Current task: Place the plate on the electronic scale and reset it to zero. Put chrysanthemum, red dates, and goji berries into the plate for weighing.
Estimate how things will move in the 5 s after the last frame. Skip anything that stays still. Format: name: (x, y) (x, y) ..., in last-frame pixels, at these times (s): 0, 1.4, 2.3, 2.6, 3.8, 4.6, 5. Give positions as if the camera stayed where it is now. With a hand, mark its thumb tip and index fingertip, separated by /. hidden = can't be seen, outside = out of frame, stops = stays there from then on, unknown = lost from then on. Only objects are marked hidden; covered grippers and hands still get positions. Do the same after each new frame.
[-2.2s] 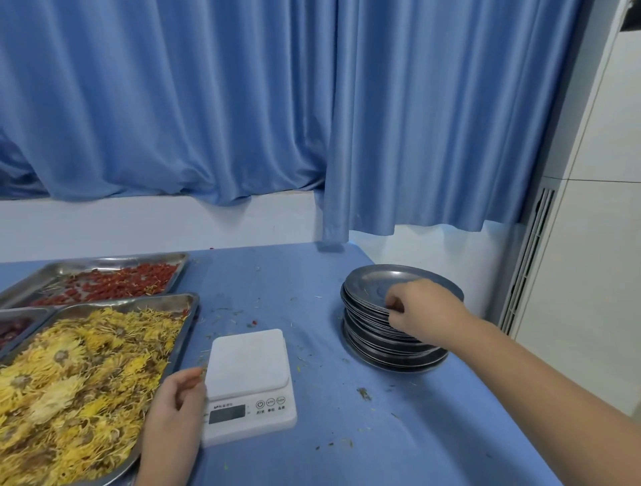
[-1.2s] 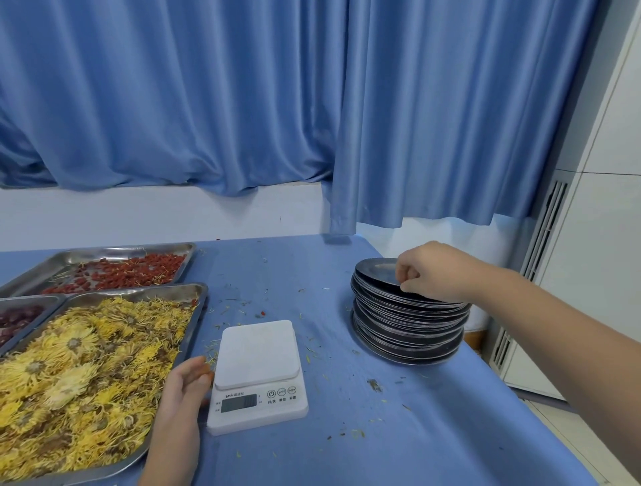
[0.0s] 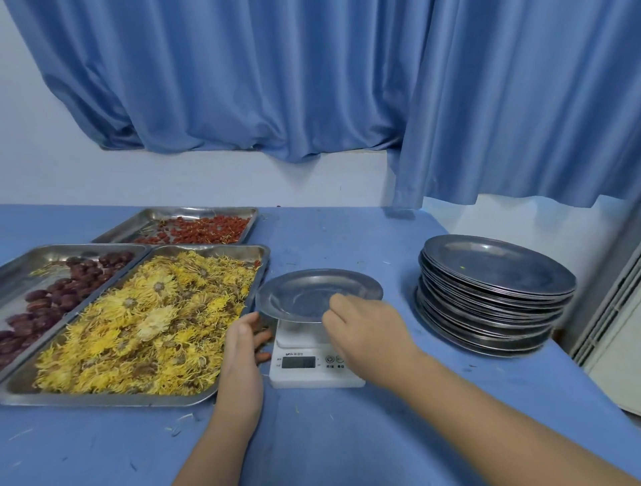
left hand: (243, 320)/(261, 307) (227, 322)/(240, 304) (252, 325)/(259, 316) (185, 295)/(188, 294) (295, 280)/(293, 272) (54, 293)/(70, 280) (64, 309)/(83, 291)
right hand: (358, 333)/(347, 333) (341, 387)/(347, 365) (334, 318)/(360, 342) (340, 308)/(366, 333) (339, 307)/(367, 331) (236, 340)/(235, 345) (244, 330)/(249, 344)

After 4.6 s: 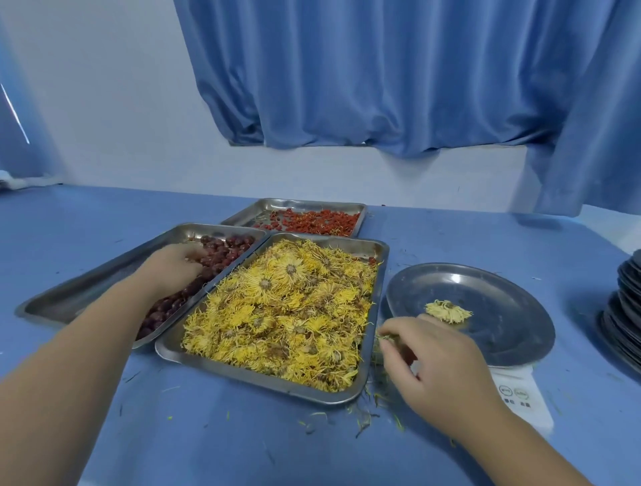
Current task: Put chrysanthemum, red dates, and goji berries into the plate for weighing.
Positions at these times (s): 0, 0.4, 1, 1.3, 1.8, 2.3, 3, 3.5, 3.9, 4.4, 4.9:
dried red date: hidden hidden (339, 266) (404, 284) (422, 314) stops
pinch of goji berries: hidden hidden hidden hidden hidden hidden hidden hidden hidden (453, 279) (444, 295)
left hand: (197, 264)/(209, 254) (201, 280)/(215, 266) (345, 274)/(357, 252) (415, 291)/(417, 278) (365, 225)/(361, 234) (312, 211)/(309, 206) (309, 230)/(311, 234) (318, 214)/(323, 212) (367, 210)/(371, 205) (461, 267)/(465, 266) (458, 271)/(467, 261)
right hand: (385, 341)/(380, 346) (394, 331)/(394, 348) (506, 286)/(495, 298) (501, 288)/(495, 307) (474, 203)/(468, 217) (469, 215)/(462, 225) (464, 219)/(463, 233) (472, 217)/(471, 229) (493, 194)/(485, 205) (528, 230)/(526, 245) (541, 300)/(546, 315)

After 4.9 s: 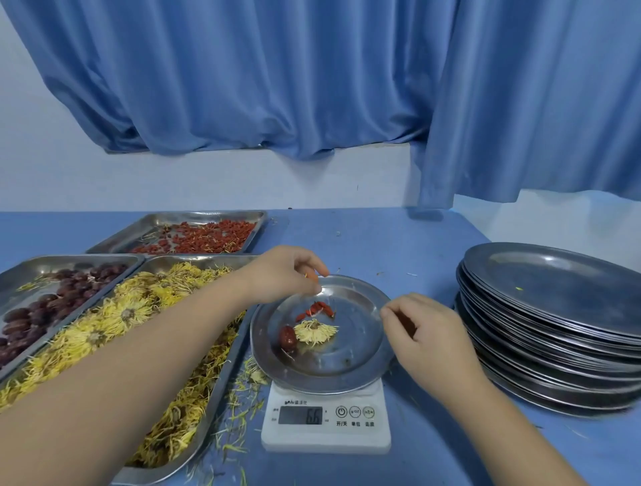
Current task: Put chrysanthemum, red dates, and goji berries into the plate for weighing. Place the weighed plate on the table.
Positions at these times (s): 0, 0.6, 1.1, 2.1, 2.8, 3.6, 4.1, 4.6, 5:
round steel plate: (324, 334) (324, 334) (324, 334) (327, 329) (326, 272) (311, 233) (300, 222) (289, 211) (295, 215)
left hand: (321, 286)/(329, 275) (319, 287)/(329, 273) (302, 284)/(315, 274) (268, 289)/(275, 281) (235, 212)/(252, 209) (177, 182)/(206, 173) unknown
right hand: (386, 311)/(389, 326) (382, 311)/(382, 323) (387, 314)/(388, 330) (389, 310)/(419, 353) (380, 282)/(379, 289) (326, 247)/(326, 242) unknown

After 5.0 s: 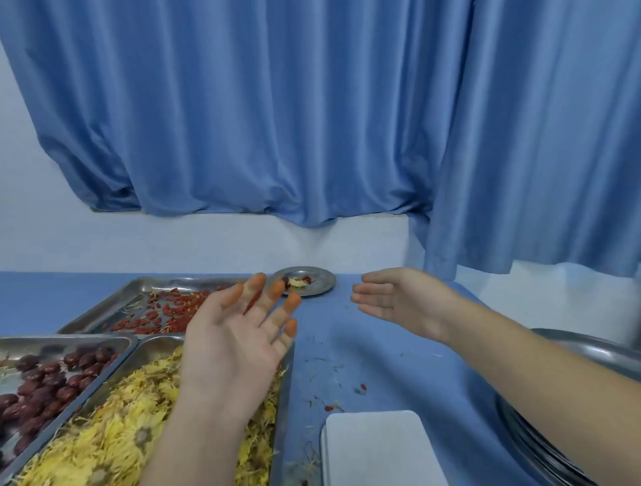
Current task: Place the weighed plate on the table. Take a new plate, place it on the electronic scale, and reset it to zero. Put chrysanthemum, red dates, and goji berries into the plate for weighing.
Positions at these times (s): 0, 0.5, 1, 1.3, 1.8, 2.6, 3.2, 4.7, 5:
round steel plate: (591, 351) (591, 351) (593, 374) (607, 366) (543, 347) (390, 447) (402, 465) stops
left hand: (251, 285)/(270, 276) (339, 433)/(363, 416) outside/(334, 438) outside/(324, 437) outside/(301, 447) outside/(282, 445) outside/(290, 450) (180, 423)/(169, 381) (165, 438)/(159, 397)
right hand: (368, 280)/(359, 284) (616, 414)/(585, 384) outside/(631, 420) outside outside outside outside outside outside

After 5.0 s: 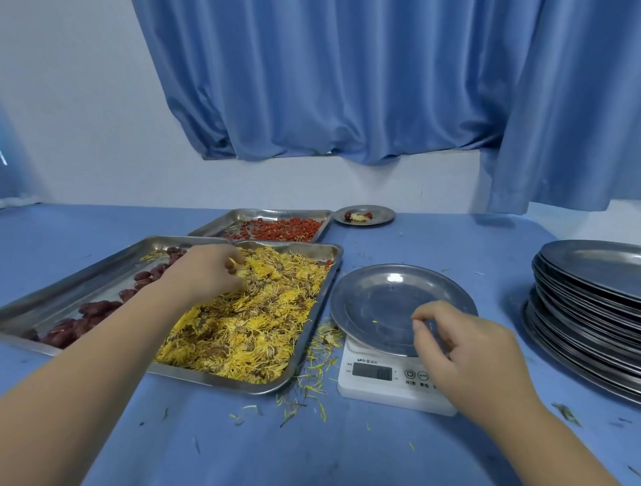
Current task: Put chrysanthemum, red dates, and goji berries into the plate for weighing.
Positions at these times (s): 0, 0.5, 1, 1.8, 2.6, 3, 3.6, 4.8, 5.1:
yellow dried chrysanthemum: (240, 269) (231, 240) (369, 261) (390, 315) stops
left hand: (247, 282)/(243, 260) (243, 242)/(238, 248) (379, 267)/(379, 263) (303, 214)/(307, 225) (273, 283)/(287, 275) (282, 275)/(285, 278) (292, 271)/(301, 266) (283, 277)/(298, 277) (277, 270)/(287, 266)
right hand: (420, 333)/(417, 336) (418, 329)/(416, 333) (442, 315)/(440, 321) (406, 326)/(408, 342) (409, 325)/(413, 345) (409, 325)/(413, 345) (407, 327)/(415, 347) (407, 327)/(408, 345) (383, 335)/(384, 351)

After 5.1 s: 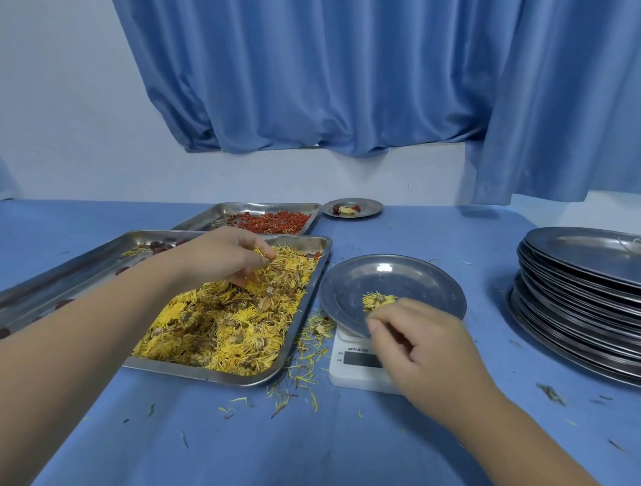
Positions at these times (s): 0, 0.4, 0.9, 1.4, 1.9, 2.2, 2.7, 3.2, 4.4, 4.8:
small yellow chrysanthemum: (258, 255) (245, 255) (325, 263) (367, 299) stops
dried red date: hidden hidden hidden hidden hidden hidden hidden (168, 248) (386, 273) (386, 273)
left hand: (266, 261)/(277, 257) (250, 258)/(261, 255) (338, 260)/(336, 260) (348, 254)/(340, 268) (168, 229)/(173, 236) (133, 276)/(153, 265) (129, 290)/(140, 286) (179, 255)/(186, 247) (286, 202)/(288, 198) (293, 215)/(288, 220)
right hand: (375, 322)/(376, 338) (280, 321)/(257, 287) (417, 284)/(395, 283) (413, 288)/(393, 291) (276, 311)/(262, 305) (285, 312)/(273, 311) (289, 310)/(277, 311) (335, 284)/(309, 281) (383, 207)/(375, 214) (393, 221)/(390, 228)

